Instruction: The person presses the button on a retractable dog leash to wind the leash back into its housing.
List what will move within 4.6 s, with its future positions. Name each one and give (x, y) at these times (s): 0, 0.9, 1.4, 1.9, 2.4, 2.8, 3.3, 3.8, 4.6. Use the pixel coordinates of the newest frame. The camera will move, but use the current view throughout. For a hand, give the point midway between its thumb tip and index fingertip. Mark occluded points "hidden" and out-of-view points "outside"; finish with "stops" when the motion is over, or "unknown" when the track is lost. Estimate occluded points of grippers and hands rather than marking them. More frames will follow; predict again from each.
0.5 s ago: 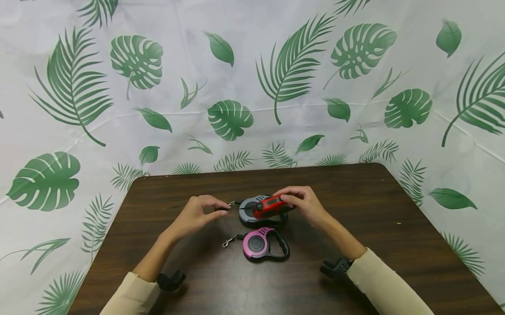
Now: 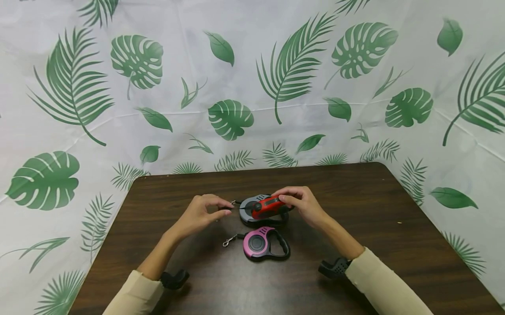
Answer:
red retractable dog leash: (270, 207) (266, 208) (265, 209) (264, 211) (263, 212) (261, 210) (252, 208) (233, 210) (212, 217)
left hand: (234, 210) (243, 210) (247, 211) (249, 211) (250, 213) (252, 213) (244, 207) (224, 207) (203, 212)
right hand: (279, 196) (275, 197) (273, 198) (272, 199) (272, 200) (270, 198) (256, 200) (238, 200) (221, 206)

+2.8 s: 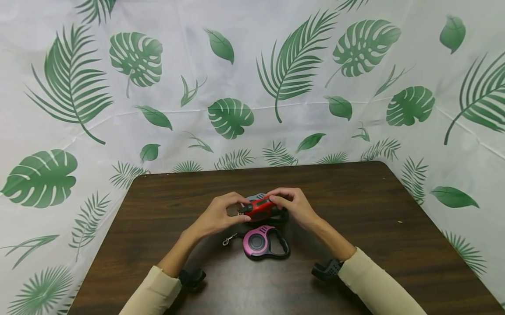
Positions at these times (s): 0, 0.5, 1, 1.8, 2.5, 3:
red retractable dog leash: (261, 209) (252, 207) (233, 209) (212, 216) (210, 221) (210, 222)
left hand: (252, 212) (244, 206) (224, 206) (203, 211) (202, 215) (202, 217)
right hand: (270, 197) (256, 199) (238, 199) (221, 205) stops

